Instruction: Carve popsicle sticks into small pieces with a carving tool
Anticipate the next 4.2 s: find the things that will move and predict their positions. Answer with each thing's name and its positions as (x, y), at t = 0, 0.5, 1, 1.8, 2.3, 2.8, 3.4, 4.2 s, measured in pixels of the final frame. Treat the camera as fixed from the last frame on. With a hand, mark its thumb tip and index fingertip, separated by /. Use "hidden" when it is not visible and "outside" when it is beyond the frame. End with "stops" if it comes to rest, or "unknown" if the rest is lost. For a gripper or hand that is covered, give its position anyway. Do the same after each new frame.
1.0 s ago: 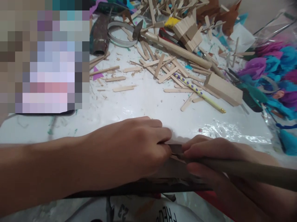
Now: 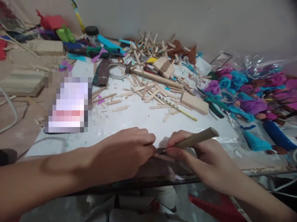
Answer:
wooden-handled carving tool: (188, 141) (201, 117) (205, 84) (171, 107) (167, 108) (166, 104) (170, 103) (171, 108)
wooden popsicle stick: (157, 158) (157, 158) (155, 127) hidden hidden (151, 125) stops
right hand: (167, 146)/(169, 157) (172, 122)/(177, 131) (190, 79)/(185, 98) (157, 110)/(157, 121) (153, 112)/(156, 121) (156, 103)/(158, 117) (157, 103)/(160, 116) (153, 112)/(158, 122)

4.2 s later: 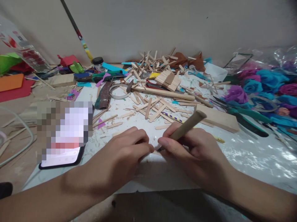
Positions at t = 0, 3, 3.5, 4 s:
wooden-handled carving tool: (180, 131) hidden hidden (216, 160)
left hand: (139, 150)/(146, 162) (146, 149)/(144, 159) (143, 149)/(145, 158) (143, 146)/(143, 159)

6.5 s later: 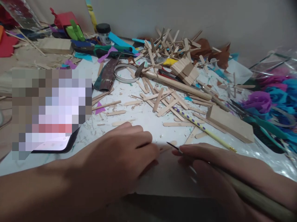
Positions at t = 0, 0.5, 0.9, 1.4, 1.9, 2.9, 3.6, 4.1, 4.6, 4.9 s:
wooden-handled carving tool: (230, 182) (220, 187) (214, 184) (209, 187) (214, 194) (229, 182) (231, 190) (250, 189) (241, 172) (238, 154)
wooden popsicle stick: (161, 149) (159, 151) (159, 151) (159, 151) (159, 151) (159, 152) (159, 153) (159, 151) (163, 154) (163, 157)
left hand: (151, 153)/(147, 169) (147, 154)/(149, 170) (145, 158)/(144, 174) (145, 160)/(145, 175) (146, 160)/(144, 173) (145, 154)/(143, 174) (146, 158)/(141, 175) (145, 147)/(152, 158) (141, 151)/(146, 169) (146, 152)/(147, 169)
right hand: (200, 163)/(185, 154) (185, 160)/(181, 165) (181, 161)/(176, 160) (181, 168)/(172, 166) (163, 173)/(168, 163) (183, 159)/(179, 168) (180, 158)/(177, 169) (189, 154)/(190, 160) (177, 149)/(178, 148) (177, 146)/(180, 160)

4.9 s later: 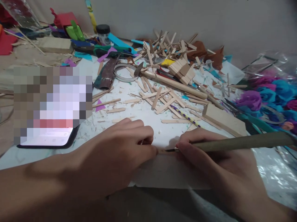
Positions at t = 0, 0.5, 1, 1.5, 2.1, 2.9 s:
wooden-handled carving tool: (230, 144) (225, 142) (218, 141) (211, 133) (214, 136) (217, 147)
left hand: (145, 148)/(146, 164) (154, 146)/(145, 161) (153, 147)/(146, 164) (148, 149)/(146, 165) (148, 150)/(146, 166) (149, 148)/(138, 169)
right hand: (175, 140)/(177, 153) (170, 144)/(174, 155) (171, 143)/(172, 156) (164, 141)/(169, 155) (167, 143)/(168, 155) (172, 147)/(171, 158)

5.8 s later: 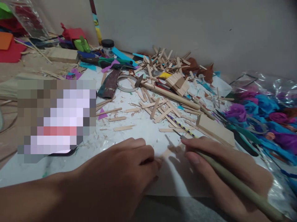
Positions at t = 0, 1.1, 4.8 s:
wooden-handled carving tool: (223, 173) (205, 134) hidden
wooden popsicle stick: (164, 156) (163, 169) (153, 152)
left hand: (150, 169)/(153, 179) (144, 159)/(141, 172) (145, 150)/(144, 164)
right hand: (191, 153)/(181, 147) (196, 135)/(192, 110) unknown

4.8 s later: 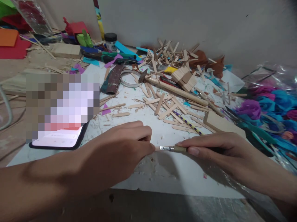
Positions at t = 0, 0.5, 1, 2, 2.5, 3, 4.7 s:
wooden-handled carving tool: hidden hidden (201, 149) (205, 151) (193, 147) (211, 152) hidden
wooden popsicle stick: (158, 149) (158, 150) (158, 149) (160, 149) (167, 147) hidden (161, 150)
left hand: (149, 147)/(149, 161) (146, 149)/(147, 161) (145, 147)/(144, 162) (136, 153)/(144, 161) (165, 192)/(171, 198) unknown

